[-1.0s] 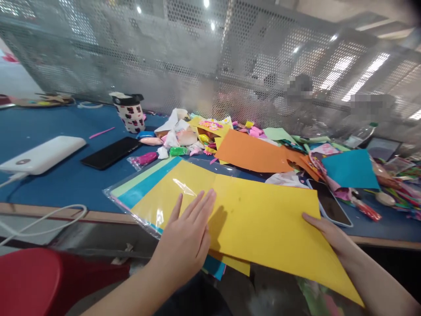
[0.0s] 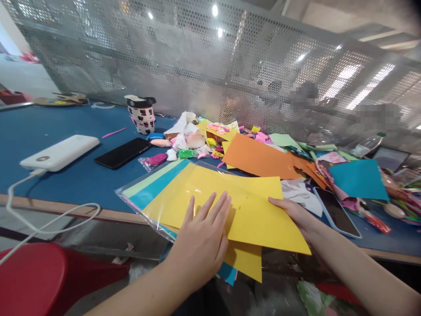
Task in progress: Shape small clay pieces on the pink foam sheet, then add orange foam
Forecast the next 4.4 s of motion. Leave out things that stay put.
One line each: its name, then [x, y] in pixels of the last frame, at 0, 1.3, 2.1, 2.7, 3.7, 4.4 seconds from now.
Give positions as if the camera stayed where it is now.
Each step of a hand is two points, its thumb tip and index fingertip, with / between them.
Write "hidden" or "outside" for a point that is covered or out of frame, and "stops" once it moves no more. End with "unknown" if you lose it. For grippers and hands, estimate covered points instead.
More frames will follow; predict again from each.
yellow sheet: [227, 209] [196, 203] [200, 203] [197, 200] [195, 199] [196, 196]
clear plastic pack of colored sheets: [184, 211] [192, 211] [194, 212] [194, 210] stops
left hand: [221, 229]/[232, 200] [182, 234]/[209, 226] [219, 277]/[232, 237] [233, 258]/[240, 243] [229, 256]/[238, 248] [217, 233]/[230, 220]
right hand: [266, 202]/[255, 200] [265, 226]/[256, 201] [256, 244]/[249, 239] [256, 236]/[246, 234] [253, 229]/[248, 230] [253, 226]/[244, 223]

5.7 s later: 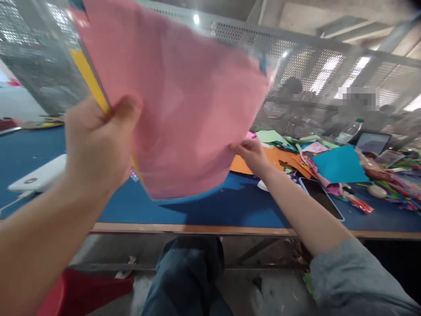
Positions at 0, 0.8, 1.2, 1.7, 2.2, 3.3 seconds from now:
clear plastic pack of colored sheets: [181, 101] [199, 115] [197, 101] [204, 180] [198, 202] [205, 203]
left hand: [134, 93]/[135, 90] [161, 77]/[167, 90] [155, 47]/[162, 65] [172, 167]/[165, 168] [195, 180]/[198, 171] [191, 232]/[203, 218]
right hand: [228, 142]/[225, 146] [233, 110]/[233, 109] [238, 72]/[237, 77] [249, 156]/[250, 151] [245, 186]/[239, 171] [172, 206]/[163, 201]

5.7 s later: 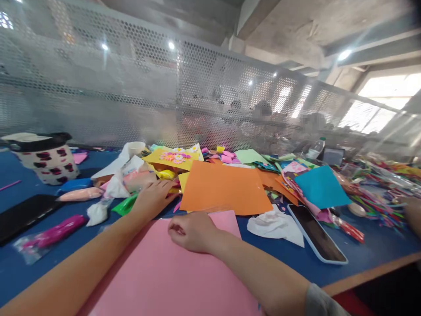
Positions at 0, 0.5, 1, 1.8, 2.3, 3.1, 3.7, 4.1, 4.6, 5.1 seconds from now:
small bag of yellow clay: [172, 190] [168, 186] [161, 183] [177, 199] [180, 202] [193, 201] [190, 204] [190, 205] [173, 193] [175, 199]
left hand: [181, 189]/[179, 184] [170, 185]/[169, 186] [155, 176]/[159, 179] [185, 204]/[181, 192] [188, 205]/[187, 197] [184, 203]/[190, 194] [188, 212]/[196, 199] [185, 206]/[191, 204] [174, 189]/[176, 180] [187, 200]/[186, 194]
right hand: [174, 231]/[173, 231] [177, 230]/[173, 230] [179, 236]/[171, 237] [190, 199]/[187, 192] [191, 200]/[185, 194] [192, 206]/[185, 191] [189, 207]/[186, 205] [190, 209]/[185, 204] [194, 193]/[190, 193] [189, 198]/[187, 198]

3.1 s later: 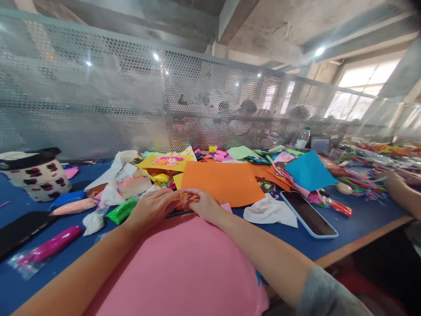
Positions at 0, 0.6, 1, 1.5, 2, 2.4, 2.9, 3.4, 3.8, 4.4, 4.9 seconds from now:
small bag of yellow clay: [184, 200] [182, 203] [182, 204] [164, 195] [166, 199] [170, 195] hidden hidden hidden hidden hidden
left hand: [176, 203]/[181, 194] [181, 211]/[187, 198] [177, 205]/[183, 203] [164, 192]/[166, 182] [178, 199]/[177, 194] [175, 194]/[178, 188] [178, 199]/[180, 200] [180, 199]/[183, 200] [182, 202]/[187, 201] [185, 201]/[187, 205] [183, 202]/[185, 193]
right hand: [185, 205]/[177, 192] [182, 206]/[178, 205] [183, 209]/[177, 204] [184, 192]/[181, 192] [180, 196]/[179, 198] [184, 195]/[183, 189] [179, 199]/[178, 194] [179, 202]/[175, 196] [182, 200]/[178, 198] [182, 202]/[177, 199] [183, 198]/[181, 196]

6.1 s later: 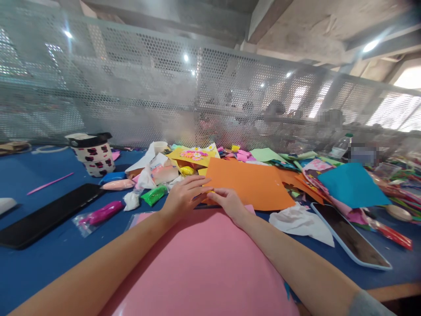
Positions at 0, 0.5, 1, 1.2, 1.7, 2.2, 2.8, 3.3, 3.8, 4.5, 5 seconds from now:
small yellow clay piece: [210, 191] [211, 190] [209, 187] [210, 189] [206, 195] [191, 181] [191, 210] [186, 196] [191, 209] [201, 231] [205, 232]
pink sculpting tool: hidden hidden hidden hidden hidden [197, 199] [197, 199] [197, 199] [209, 200] [229, 201] [224, 208]
left hand: [208, 193]/[212, 188] [207, 193]/[212, 187] [206, 191]/[210, 185] [206, 191]/[210, 186] [210, 197]/[210, 190] [199, 177]/[196, 187] [197, 212]/[195, 217] [191, 198]/[191, 207] [184, 193]/[184, 209] [202, 233]/[214, 230] [203, 232]/[213, 232]
right hand: [206, 194]/[204, 196] [207, 194]/[205, 191] [210, 190]/[208, 186] [210, 191]/[207, 188] [207, 193]/[207, 203] [198, 214]/[196, 220] [203, 216]/[200, 214] [206, 200]/[199, 201] [193, 195]/[192, 198] [218, 202]/[216, 210] [211, 213]/[212, 220]

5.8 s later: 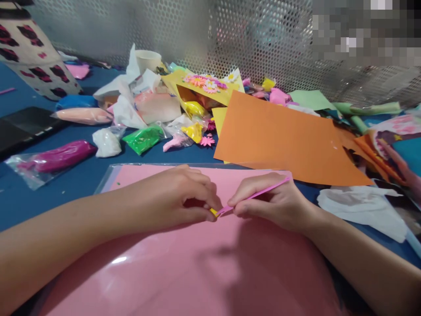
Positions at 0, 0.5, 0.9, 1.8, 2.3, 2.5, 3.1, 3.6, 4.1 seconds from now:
pink sculpting tool: [255, 195] [253, 196] [254, 199] [255, 201] [258, 203] [260, 198] [255, 204] [266, 204] [255, 211]
left hand: [216, 214]/[223, 219] [213, 211]/[216, 212] [211, 211]/[217, 213] [213, 221]/[222, 204] [213, 217]/[218, 213] [212, 227]/[221, 202] [211, 224]/[223, 205] [215, 225]/[217, 212] [209, 222]/[218, 211]

